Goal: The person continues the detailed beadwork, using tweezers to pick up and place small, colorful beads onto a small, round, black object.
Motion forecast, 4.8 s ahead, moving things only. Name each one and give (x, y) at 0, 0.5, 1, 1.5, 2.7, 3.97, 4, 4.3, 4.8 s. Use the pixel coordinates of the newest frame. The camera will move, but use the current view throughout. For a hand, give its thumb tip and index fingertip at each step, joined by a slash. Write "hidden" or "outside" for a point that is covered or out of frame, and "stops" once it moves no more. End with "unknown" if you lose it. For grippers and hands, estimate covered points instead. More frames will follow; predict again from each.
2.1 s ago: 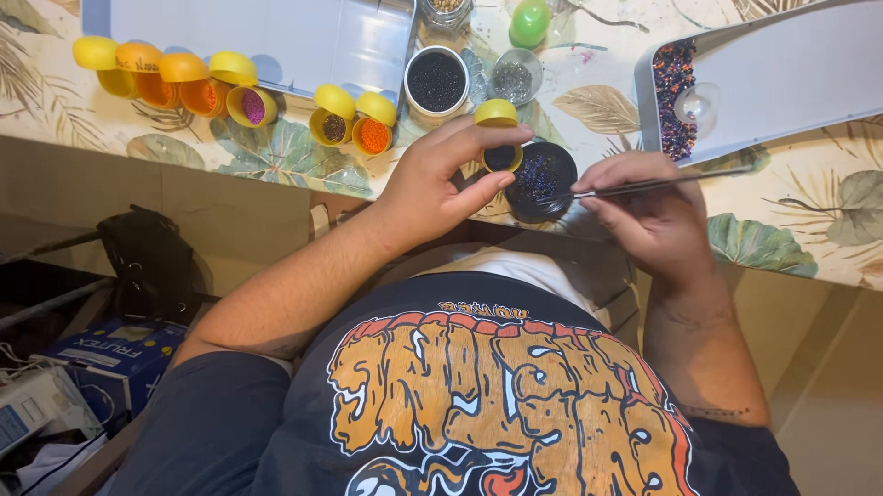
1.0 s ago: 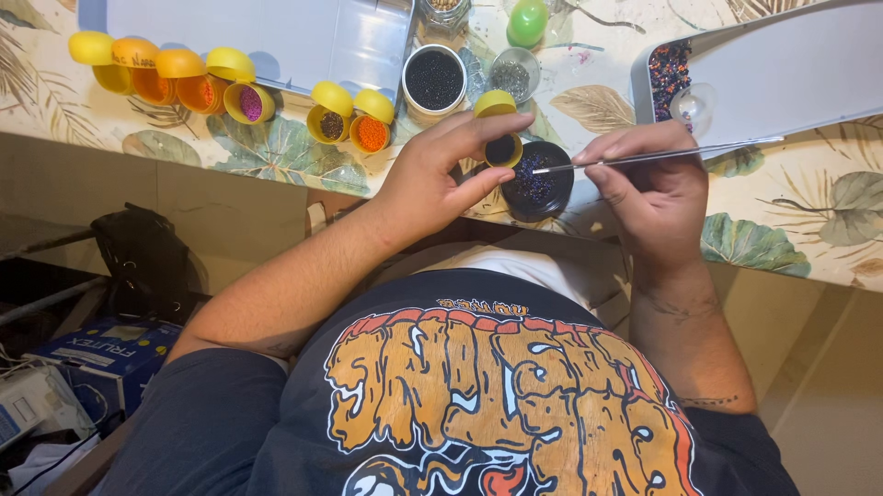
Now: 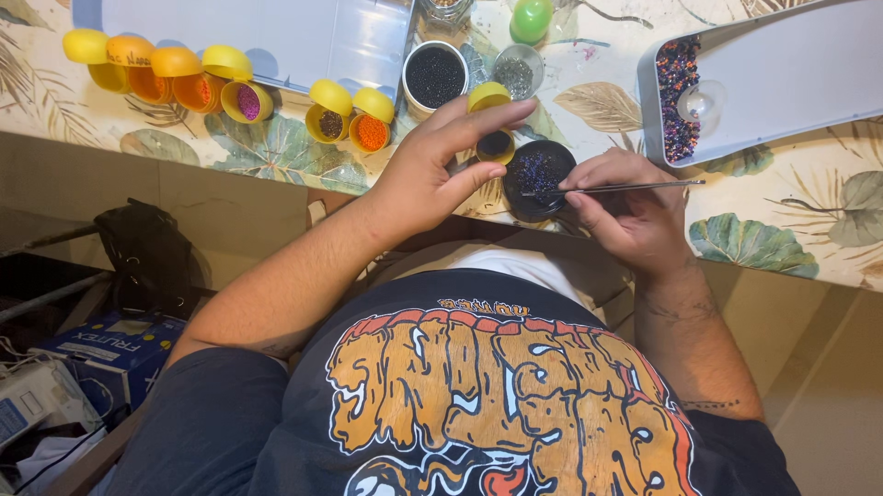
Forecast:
long metal tweezers: (617, 187) (607, 190) (644, 170) (638, 179) (641, 152) (627, 188) (626, 189) (632, 187) (616, 155)
left hand: (512, 159)/(531, 93) (510, 169)/(524, 98) (515, 174)/(527, 100) (511, 170)/(525, 100) (513, 172)/(532, 112) stops
right hand: (563, 188)/(579, 185) (566, 193)/(577, 185) (582, 165)/(611, 157) (595, 193)/(608, 183) (584, 154)/(608, 142) (593, 190)/(592, 187) (593, 190)/(593, 187) (598, 187)/(597, 184) (565, 155)/(565, 144)

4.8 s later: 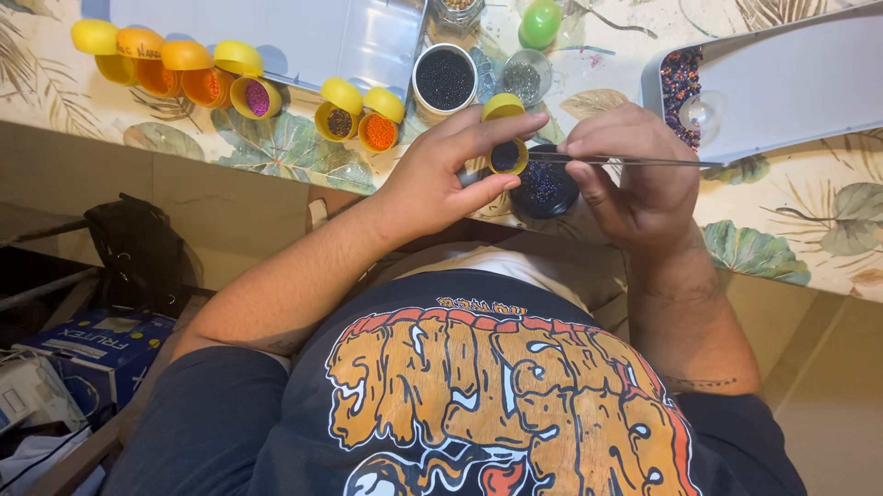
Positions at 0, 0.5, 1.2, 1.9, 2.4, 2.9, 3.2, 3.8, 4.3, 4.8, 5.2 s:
long metal tweezers: (624, 160) (671, 131) (644, 135) (629, 146) (639, 194) (629, 189) (645, 184) (626, 186) (642, 182) (634, 165) (652, 174)
right hand: (574, 159)/(573, 148) (631, 124)/(635, 120) (608, 134)/(604, 113) (605, 153)/(611, 141) (576, 194)/(585, 190) (577, 188)/(581, 187) (589, 183)/(592, 182) (581, 188)/(585, 187) (587, 183)/(591, 182) (558, 163)/(565, 151) (594, 178)/(601, 168)

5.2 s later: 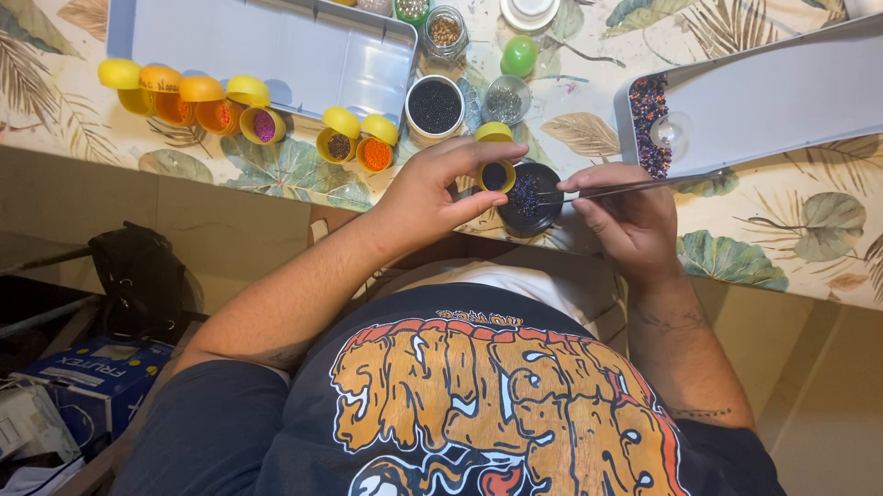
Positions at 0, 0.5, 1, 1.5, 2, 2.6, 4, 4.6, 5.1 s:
long metal tweezers: (625, 187) (616, 199) (603, 210) (634, 196) (611, 207) (594, 220) (589, 207) (588, 211) (604, 205)
right hand: (573, 192)/(579, 183) (573, 204)/(579, 199) (560, 212)/(565, 207) (569, 195)/(580, 188) (560, 210)/(568, 206) (550, 215)/(555, 214) (545, 212)/(549, 210) (547, 214)/(549, 213) (550, 207)/(554, 206)

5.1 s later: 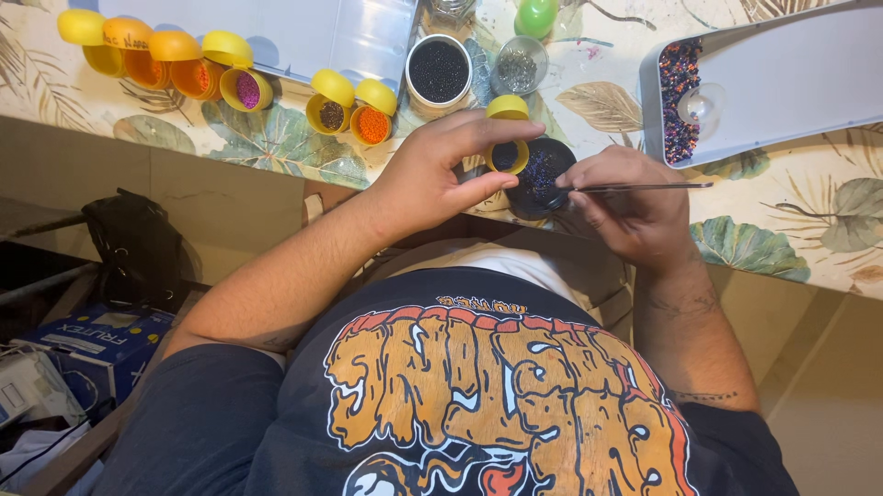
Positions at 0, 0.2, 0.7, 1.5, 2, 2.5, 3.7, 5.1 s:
long metal tweezers: (624, 187) (648, 173) (630, 166) (604, 182) (607, 180) (608, 180) (631, 184) (653, 161)
right hand: (563, 187)/(568, 187) (569, 167)/(577, 167) (564, 171)/(573, 168) (552, 186)/(552, 187) (555, 186)/(555, 184) (555, 183)/(558, 184) (575, 189)/(583, 184) (581, 164)/(593, 158)

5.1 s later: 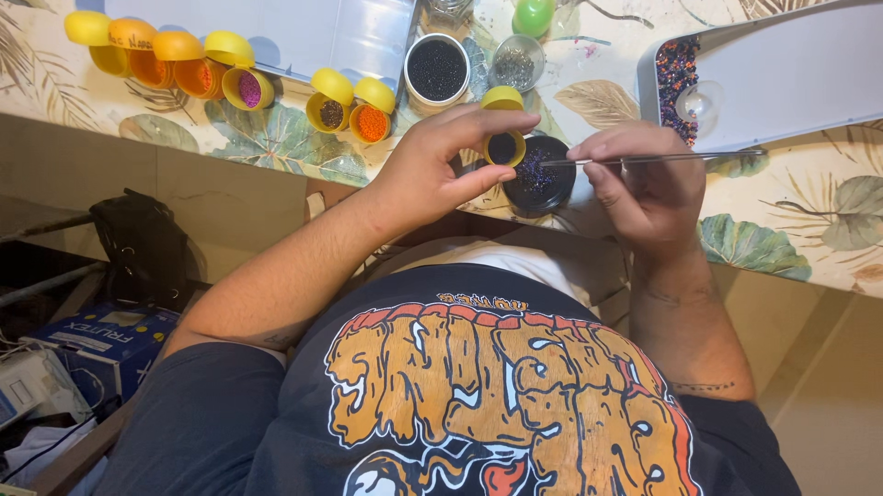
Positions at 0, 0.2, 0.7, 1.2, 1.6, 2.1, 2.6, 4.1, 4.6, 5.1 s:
long metal tweezers: (650, 158) (627, 181) (614, 184) (611, 187) (647, 170) (648, 161) (616, 187) (621, 179) (616, 181) (612, 181)
right hand: (579, 161)/(590, 156) (571, 185)/(578, 183) (563, 187)/(567, 184) (562, 186)/(567, 183) (579, 171)/(586, 167) (581, 161)/(587, 157) (569, 186)/(574, 187) (563, 181)/(572, 181) stops

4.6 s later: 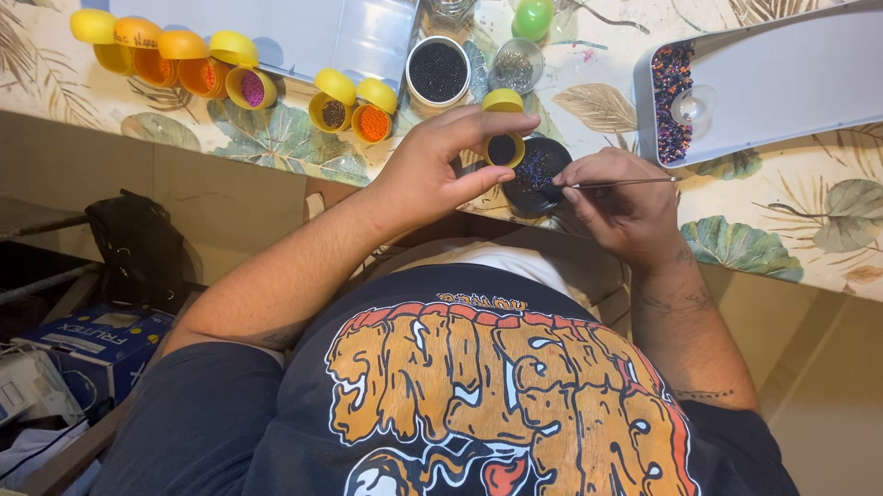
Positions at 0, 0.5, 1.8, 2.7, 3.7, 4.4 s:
long metal tweezers: (613, 182) (609, 181) (644, 159) (637, 173) (619, 184) (616, 184)
right hand: (559, 182)/(565, 184) (556, 181)/(563, 183) (587, 161)/(593, 159) (580, 169)/(587, 168) (572, 178)/(577, 180) (573, 178)/(574, 180)

